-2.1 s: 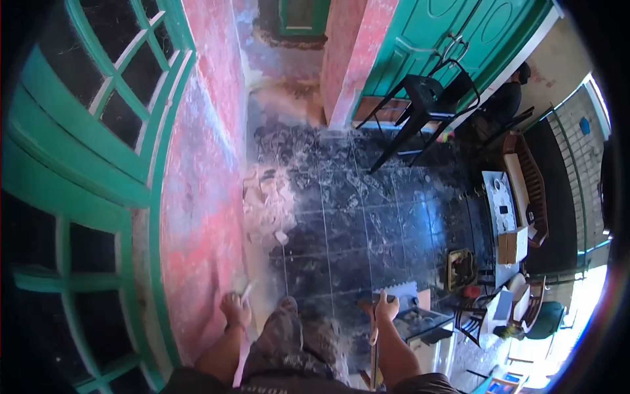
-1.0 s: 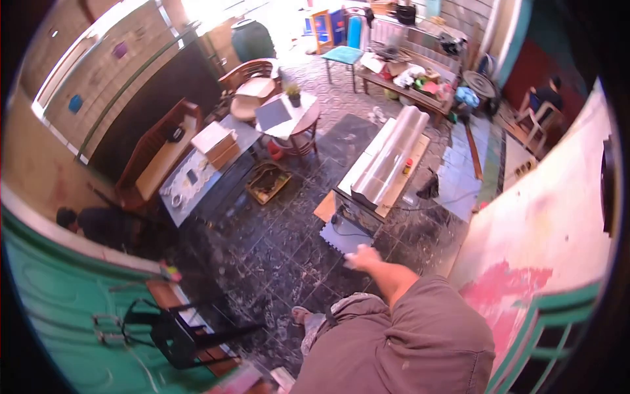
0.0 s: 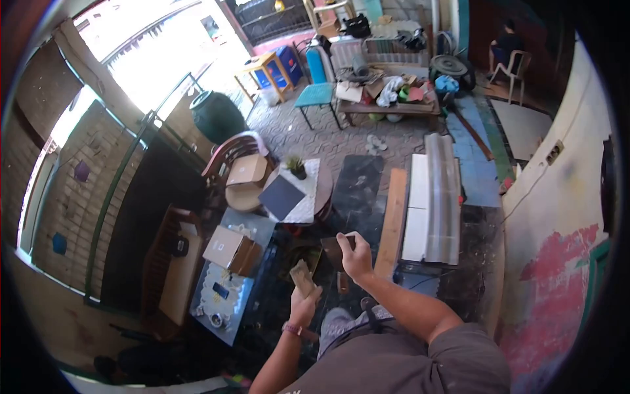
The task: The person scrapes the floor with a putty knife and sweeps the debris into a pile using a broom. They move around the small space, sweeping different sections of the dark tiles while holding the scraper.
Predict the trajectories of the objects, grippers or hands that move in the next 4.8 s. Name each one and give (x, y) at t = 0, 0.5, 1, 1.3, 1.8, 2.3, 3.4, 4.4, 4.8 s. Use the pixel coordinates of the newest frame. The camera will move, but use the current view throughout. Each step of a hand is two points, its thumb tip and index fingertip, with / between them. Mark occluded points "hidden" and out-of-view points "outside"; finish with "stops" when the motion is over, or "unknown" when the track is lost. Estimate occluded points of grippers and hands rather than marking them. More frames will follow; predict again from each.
putty knife with pale wooden handle: (303, 281) (284, 211) (303, 159) (332, 119) (348, 107) (366, 74) (389, 127) (379, 127) (409, 120)
putty knife with brown wooden handle: (338, 261) (299, 194) (300, 170) (339, 118) hidden hidden (397, 126) (378, 125) hidden
left hand: (321, 288)/(315, 280) (290, 214)/(288, 212) (308, 163)/(306, 164) (336, 124)/(334, 124) (350, 111)/(347, 112) (367, 77)/(363, 78) (394, 123)/(393, 128) (378, 121)/(383, 126) (400, 112)/(403, 117)
right hand: (342, 236)/(344, 243) (320, 179)/(320, 186) (410, 250)/(405, 257) (400, 173)/(400, 182) (421, 104)/(423, 109) (422, 70)/(425, 74) (416, 46)/(416, 48) (346, 82)/(348, 82) (305, 114)/(305, 116)

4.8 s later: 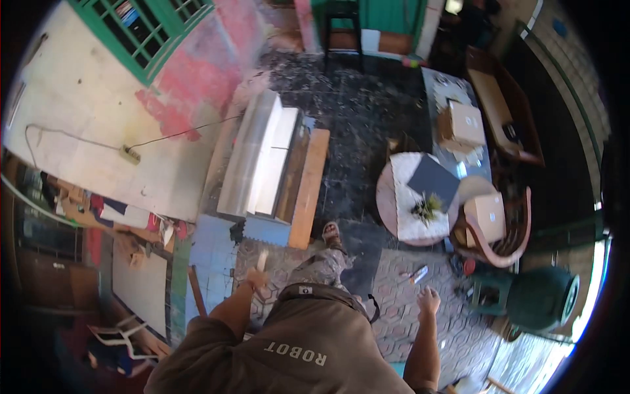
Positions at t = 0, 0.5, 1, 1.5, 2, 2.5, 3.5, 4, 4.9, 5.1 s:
putty knife with pale wooden handle: (261, 263) (270, 254) (313, 235) (319, 108) (323, 45) (350, 44) (373, 22) (354, 43) (300, 59) (278, 56)
broom with multicolored bristles: (409, 51) (409, 51) (409, 51) (409, 51) (409, 51) (409, 51) (404, 20) (393, 21) (330, 21) (306, 22)
left hand: (270, 281)/(267, 275) (274, 261)/(274, 264) (308, 237)/(310, 238) (319, 109)/(320, 109) (328, 48)/(328, 48) (354, 44)/(355, 46) (379, 23)/(380, 22) (360, 43)/(360, 43) (307, 57)/(306, 56) (285, 54)/(285, 53)
right hand: (426, 287)/(425, 287) (378, 168)/(378, 169) (378, 123)/(378, 126) (387, 54)/(387, 56) (407, 35)/(407, 38) (413, 15)/(412, 16) (402, 8)/(401, 9) (394, 22)/(394, 20) (326, 19)/(326, 17) (303, 19)/(304, 18)

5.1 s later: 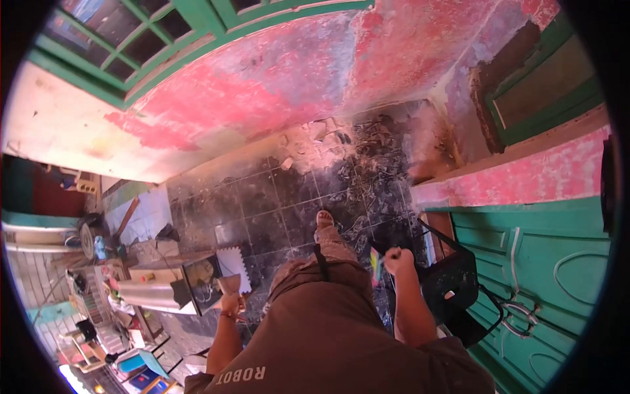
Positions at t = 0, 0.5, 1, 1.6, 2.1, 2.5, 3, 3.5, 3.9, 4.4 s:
putty knife with pale wooden handle: (229, 288) (219, 235) (207, 139) (199, 177) (181, 208) (203, 218) (198, 196) (180, 218) (186, 210) (203, 249)
broom with multicolored bristles: (382, 262) (365, 252) (350, 221) (370, 142) (362, 129) (343, 145) (344, 133) (309, 156) (339, 135) (335, 175)
left hand: (239, 293)/(239, 295) (224, 243)/(223, 243) (208, 147)/(207, 150) (201, 183)/(200, 186) (188, 216)/(187, 218) (209, 226)/(208, 227) (203, 207)/(201, 209) (184, 228)/(183, 229) (188, 222)/(186, 224) (208, 258)/(207, 261)
right hand: (397, 248)/(399, 250) (388, 213)/(389, 211) (364, 199)/(365, 197) (353, 153)/(350, 155) (346, 134)/(346, 136) (345, 157)/(352, 155) (339, 140)/(344, 140) (312, 172)/(317, 170) (334, 151)/(338, 147) (340, 203)/(345, 191)

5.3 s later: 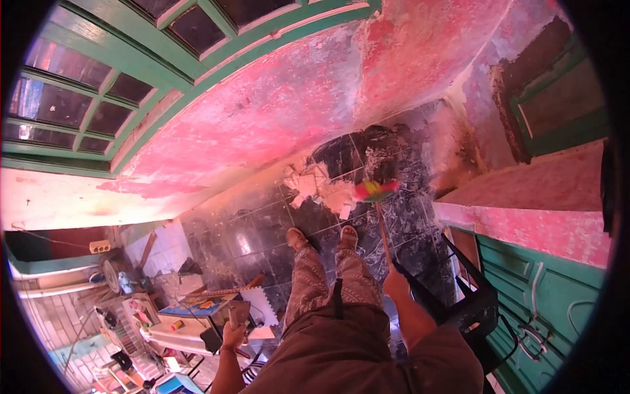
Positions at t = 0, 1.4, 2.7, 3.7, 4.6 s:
putty knife with pale wooden handle: (238, 314) (231, 309) (238, 293) (218, 323) (224, 321)
broom with multicolored bristles: (382, 224) (429, 188) (393, 218) (351, 182) (315, 220)
left hand: (243, 325)/(242, 327) (236, 318)/(235, 320) (244, 303)/(243, 301) (226, 333)/(226, 335) (231, 331)/(231, 331)
right hand: (390, 275)/(394, 262) (434, 231)/(436, 224) (405, 255)/(405, 251) (359, 213)/(363, 213) (349, 264)/(354, 260)

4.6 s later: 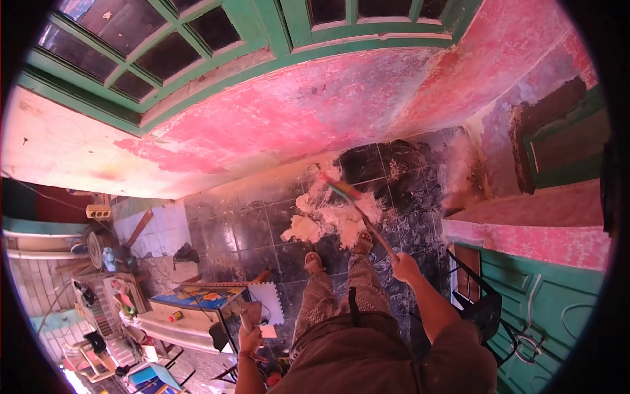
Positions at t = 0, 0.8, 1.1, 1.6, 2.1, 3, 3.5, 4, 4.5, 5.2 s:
putty knife with pale wooden handle: (250, 316) (271, 325) (264, 324) (254, 338) (248, 337) (248, 335) (242, 334) (251, 324) (275, 333) (281, 332)
broom with multicolored bristles: (363, 217) (378, 174) (340, 186) (344, 186) (327, 234) (309, 245) (306, 240) (387, 229) (375, 249) (426, 253)
left hand: (258, 327)/(257, 328) (281, 335)/(280, 338) (274, 335)/(273, 336) (264, 348)/(263, 349) (257, 347)/(256, 348) (256, 344)/(255, 348) (251, 344)/(249, 345) (258, 334)/(257, 333) (282, 342)/(280, 342) (286, 341)/(283, 341)
right hand: (394, 261)/(396, 258) (371, 206)/(377, 203) (348, 225)/(354, 220) (354, 221)/(357, 218) (353, 273)/(356, 262) (343, 282)/(343, 269) (335, 272)/(337, 263) (403, 276)/(408, 267) (382, 290)/(387, 282) (425, 292)/(427, 286)

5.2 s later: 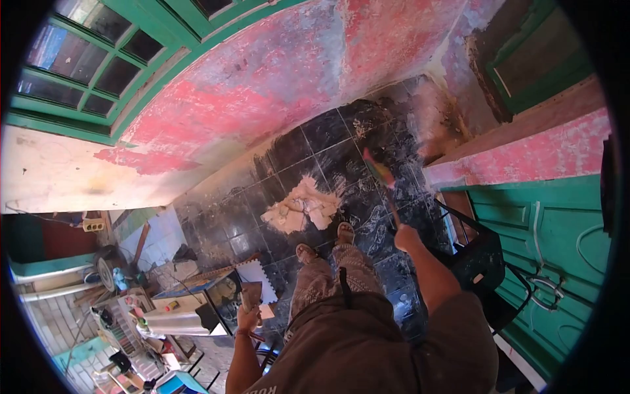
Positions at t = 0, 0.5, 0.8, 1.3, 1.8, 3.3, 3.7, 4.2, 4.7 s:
putty knife with pale wooden handle: (250, 296) (236, 316) (243, 330) (237, 323) (225, 313) (244, 327) (241, 327) (254, 324) (270, 335)
broom with multicolored bristles: (388, 194) (329, 214) (331, 193) (304, 210) (292, 230) (252, 251) (296, 239) (338, 222) (308, 227)
left hand: (257, 306)/(254, 306) (246, 325)/(245, 327) (252, 337)/(251, 339) (245, 333)/(243, 332) (231, 322)/(231, 324) (251, 336)/(251, 337) (249, 335)/(249, 337) (263, 332)/(263, 334) (278, 341)/(280, 343)
right hand: (396, 237)/(399, 231) (355, 254)/(357, 248) (346, 227)/(351, 222) (328, 242)/(332, 240) (310, 263)/(314, 256) (293, 274)/(297, 272) (328, 261)/(329, 260) (381, 243)/(379, 240) (364, 253)/(359, 244)

